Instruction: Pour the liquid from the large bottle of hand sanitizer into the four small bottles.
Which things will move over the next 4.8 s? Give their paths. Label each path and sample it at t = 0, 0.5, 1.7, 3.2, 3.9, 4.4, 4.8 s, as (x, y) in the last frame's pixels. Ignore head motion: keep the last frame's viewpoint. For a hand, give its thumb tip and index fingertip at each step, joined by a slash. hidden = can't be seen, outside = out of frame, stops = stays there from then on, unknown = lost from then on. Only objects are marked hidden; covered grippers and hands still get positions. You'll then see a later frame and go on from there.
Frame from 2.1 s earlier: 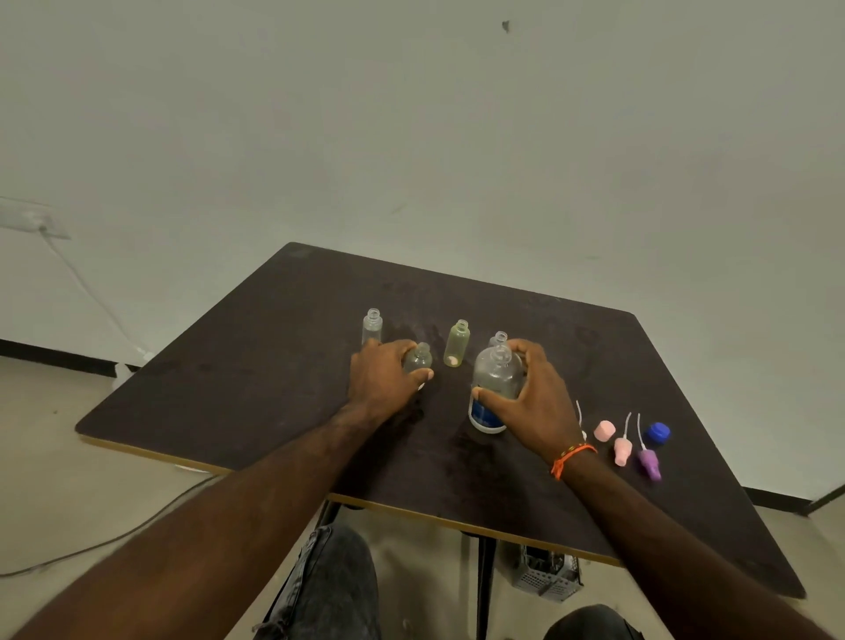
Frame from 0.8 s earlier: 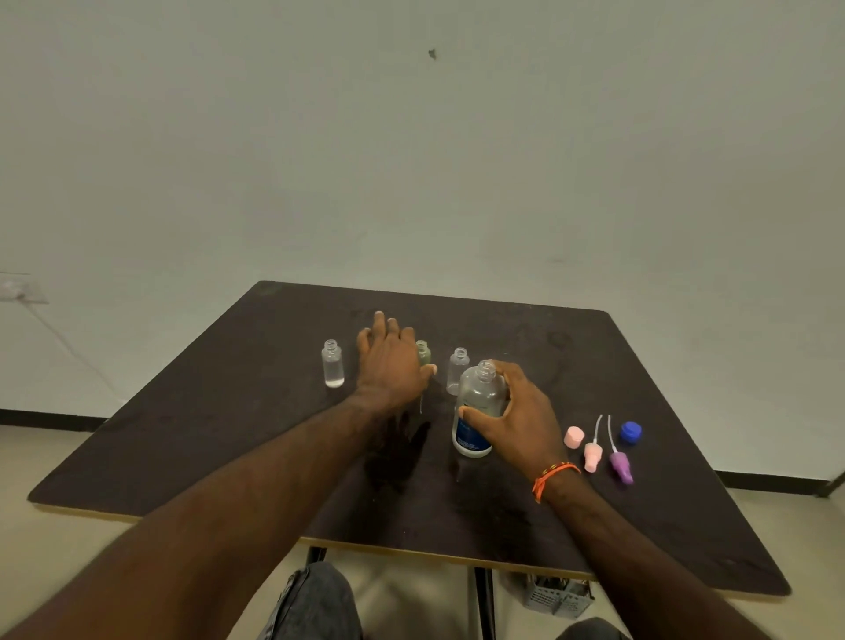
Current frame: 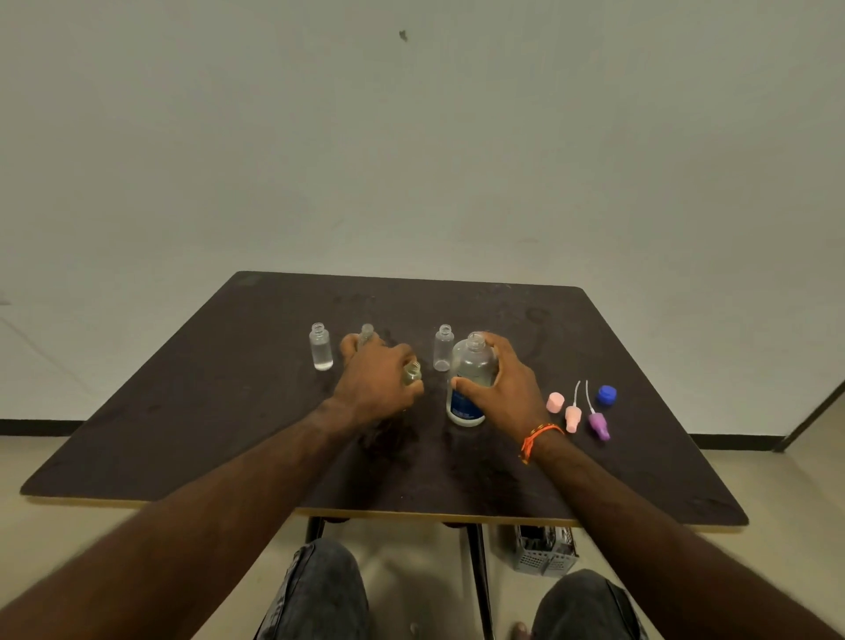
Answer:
small yellow-tinted bottle: (411, 373) (407, 384) (421, 390) (422, 387) (421, 385) (419, 382) (408, 366)
left hand: (420, 381)/(407, 369) (416, 395)/(410, 365) (425, 399)/(421, 366) (424, 396)/(420, 364) (423, 396)/(418, 365) (424, 392)/(414, 365) (408, 366)/(399, 352)
right hand: (455, 383)/(475, 339) (450, 390)/(455, 337) (468, 404)/(450, 351) (468, 400)/(448, 348) (462, 398)/(443, 345) (448, 382)/(462, 335) (448, 384)/(467, 339)

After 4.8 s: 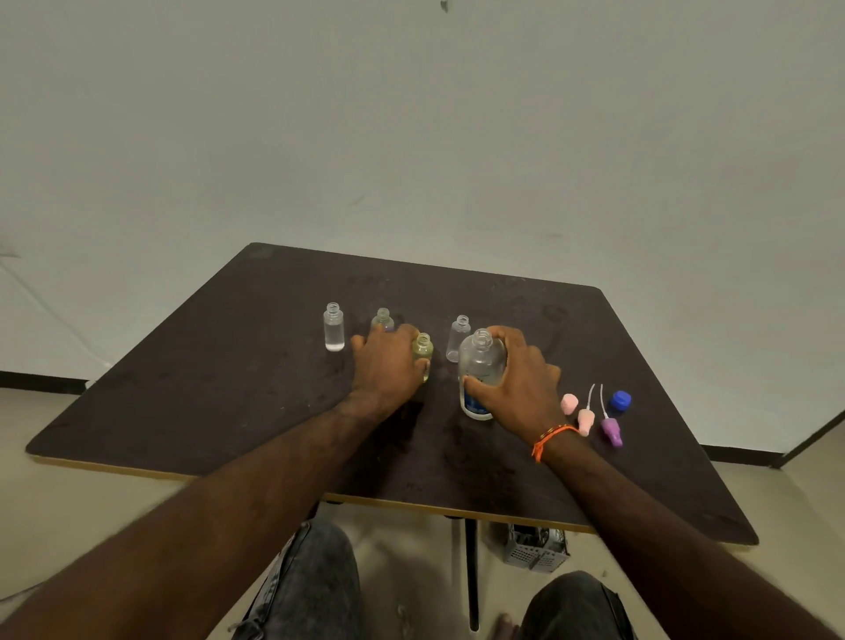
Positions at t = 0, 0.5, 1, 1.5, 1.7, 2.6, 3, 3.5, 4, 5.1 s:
large sanitizer bottle with blue label: (481, 373) (485, 371) (491, 375) (504, 374) (503, 373) (464, 364) (465, 372) (470, 370) stops
small yellow-tinted bottle: (421, 354) (426, 337) stops
small clear bottle: (458, 338) (458, 338) (458, 338) (465, 339) (470, 340) (416, 371) stops
left hand: (423, 355)/(415, 340) (430, 335)/(414, 316) (447, 338)/(434, 307) (476, 337)/(454, 325) (478, 344)/(462, 331) (426, 386)/(417, 355) (430, 390)/(421, 356) (432, 385)/(424, 354) (432, 384)/(424, 357) (432, 382)/(423, 361)
right hand: (466, 377)/(488, 332) (472, 372)/(495, 329) (479, 374)/(508, 333) (490, 371)/(519, 334) (488, 371)/(516, 333) (459, 385)/(459, 331) (465, 390)/(457, 336) (470, 389)/(456, 334) stops

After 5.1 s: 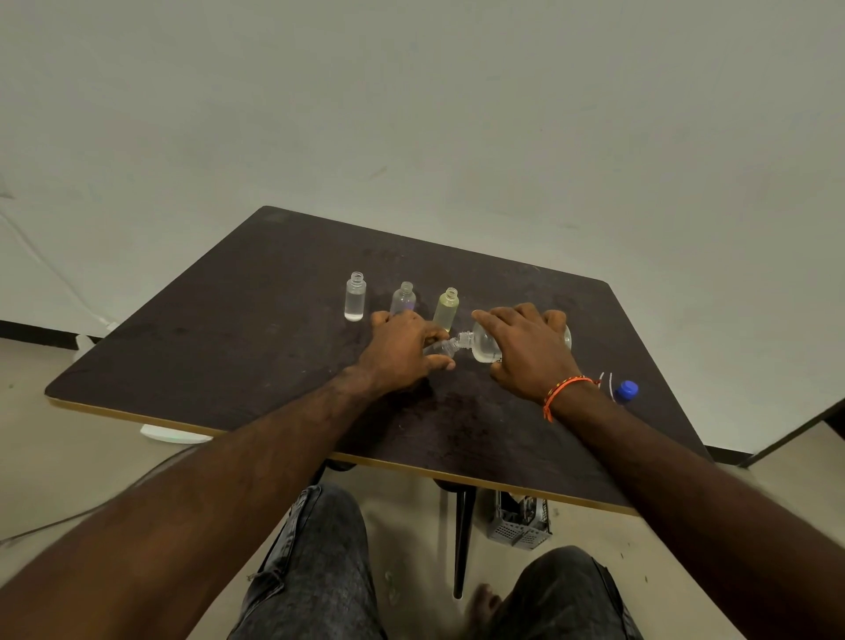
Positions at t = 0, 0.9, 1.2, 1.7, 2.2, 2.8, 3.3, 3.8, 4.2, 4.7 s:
large sanitizer bottle with blue label: (494, 343) (502, 353) (511, 355) (534, 357) (540, 356) (537, 358) (538, 358) (579, 318) (588, 315) (586, 316)
small clear bottle: (441, 348) (454, 353) (467, 350) (490, 333) (497, 325) (504, 324) (504, 324) (504, 327) stops
left hand: (455, 357)/(445, 336) (467, 348)/(456, 332) (476, 351)/(471, 329) (499, 329)/(494, 317) (503, 324)/(493, 314) (492, 348)/(498, 307) (529, 378)/(529, 334) (523, 337)/(525, 291) (522, 324)/(510, 286) (504, 325)/(498, 294)
right hand: (493, 362)/(481, 308) (483, 356)/(510, 316) (490, 356)/(519, 319) (515, 363)/(542, 324) (519, 361)/(549, 322) (521, 364)/(551, 320) (524, 361)/(552, 330) (565, 316)/(594, 297) (572, 311)/(603, 302) (577, 332)/(612, 311)

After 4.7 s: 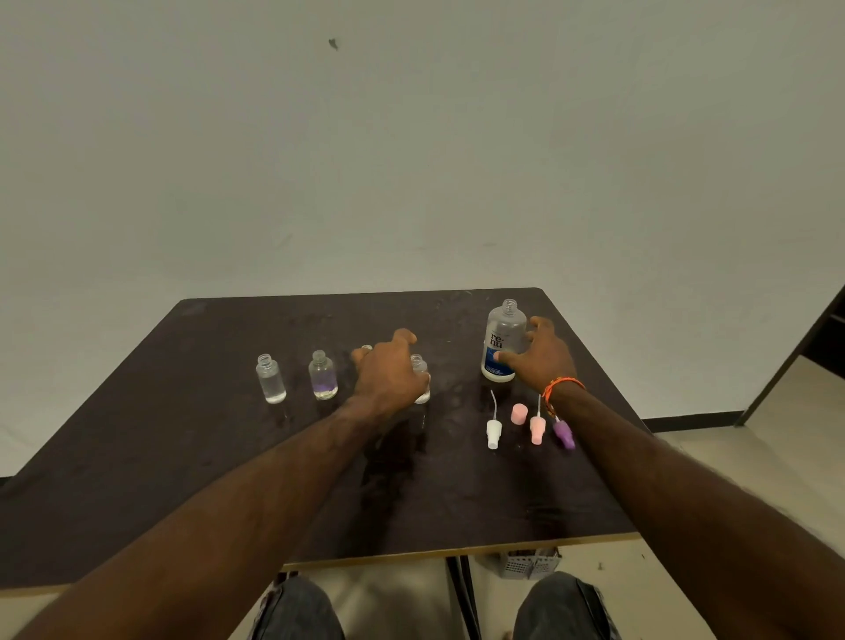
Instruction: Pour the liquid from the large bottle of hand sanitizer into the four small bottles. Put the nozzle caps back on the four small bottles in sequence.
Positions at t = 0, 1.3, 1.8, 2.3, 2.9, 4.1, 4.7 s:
small clear bottle: (420, 379) (388, 425) stops
white spray nozzle cap: (494, 433) (372, 365) (370, 367) (367, 352) (377, 374) (368, 401) (371, 401)
left hand: (422, 371)/(411, 339) (399, 422)/(389, 396) stops
right hand: (501, 357)/(531, 325) (390, 359)/(402, 342) (384, 361)/(399, 352) (385, 345)/(399, 334) (388, 373)/(401, 367) (386, 397)/(381, 358) (380, 399)/(392, 361)

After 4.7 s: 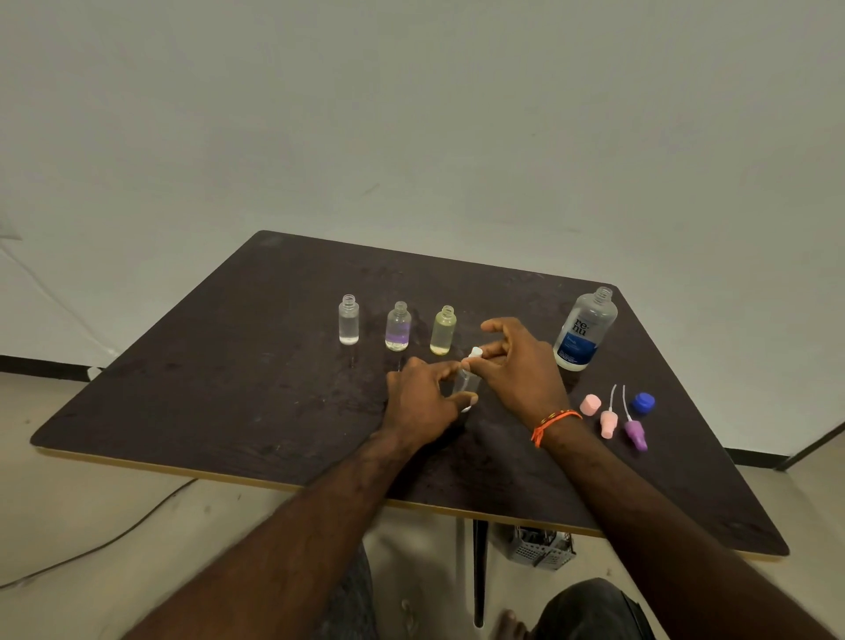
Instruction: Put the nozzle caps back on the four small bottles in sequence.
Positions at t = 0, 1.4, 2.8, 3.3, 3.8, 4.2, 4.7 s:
small yellow-tinted bottle: (442, 330) (442, 330) (450, 321) (447, 325) (467, 377) (468, 388) (467, 389)
small clear bottle: (466, 387) (473, 381) (479, 334) (475, 323) stops
white spray nozzle cap: (473, 358) (481, 354) (485, 309) (481, 303) stops
pink round cap: (590, 405) (590, 405) (590, 405) (590, 405) (582, 397) (576, 392) (471, 362)
left hand: (474, 391)/(466, 358) (480, 382)/(478, 362) (452, 327)/(429, 297) (454, 333)/(441, 324) (480, 384)/(465, 371) (480, 397)/(471, 378) (482, 397)/(465, 372)
right hand: (467, 359)/(483, 325) (480, 381)/(486, 357) (483, 335)/(486, 316) (482, 343)/(499, 311) (577, 382)/(580, 374) (573, 391)/(576, 382) (481, 365)/(468, 348)

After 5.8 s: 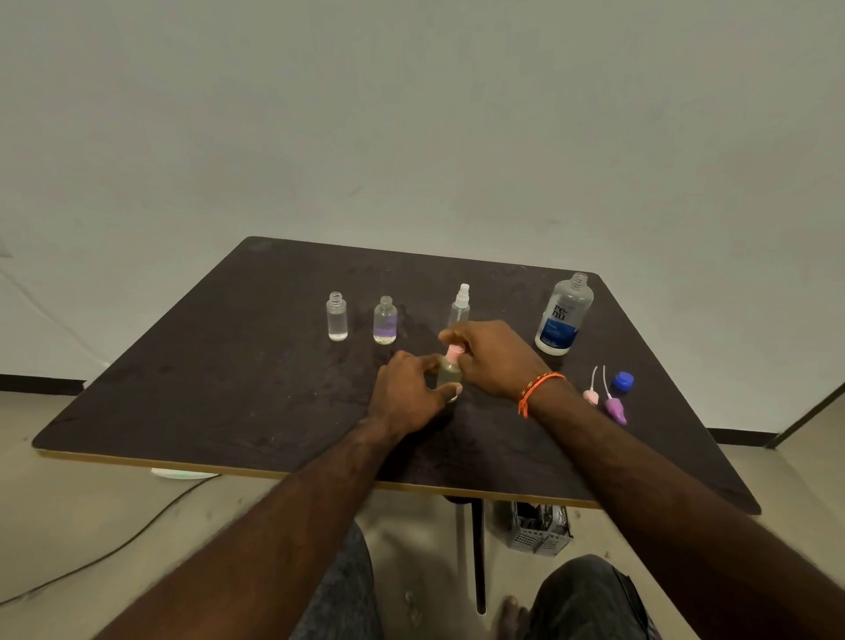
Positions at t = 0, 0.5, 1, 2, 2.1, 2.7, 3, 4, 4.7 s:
small purple-tinted bottle: (384, 321) (384, 321) (384, 321) (384, 321) (384, 321) (384, 321) (384, 321) (425, 346) (446, 381)
small yellow-tinted bottle: (449, 376) (450, 375) (450, 376) (436, 316) stops
pink round cap: (454, 352) (455, 352) (455, 351) (437, 294) stops
left hand: (463, 383)/(454, 367) (461, 385)/(450, 368) (462, 386)/(451, 367) (446, 322)/(438, 326) (442, 322)/(435, 325) (416, 330)/(412, 326) (393, 329)/(365, 298) (432, 354)/(413, 324) (458, 391)/(448, 372)
right hand: (457, 355)/(446, 328) (455, 356)/(449, 329) (460, 357)/(451, 329) (455, 333)/(442, 314) (455, 334)/(440, 316) (458, 343)/(447, 328) (420, 350)/(407, 326) (441, 354)/(437, 336) (501, 392)/(486, 365)

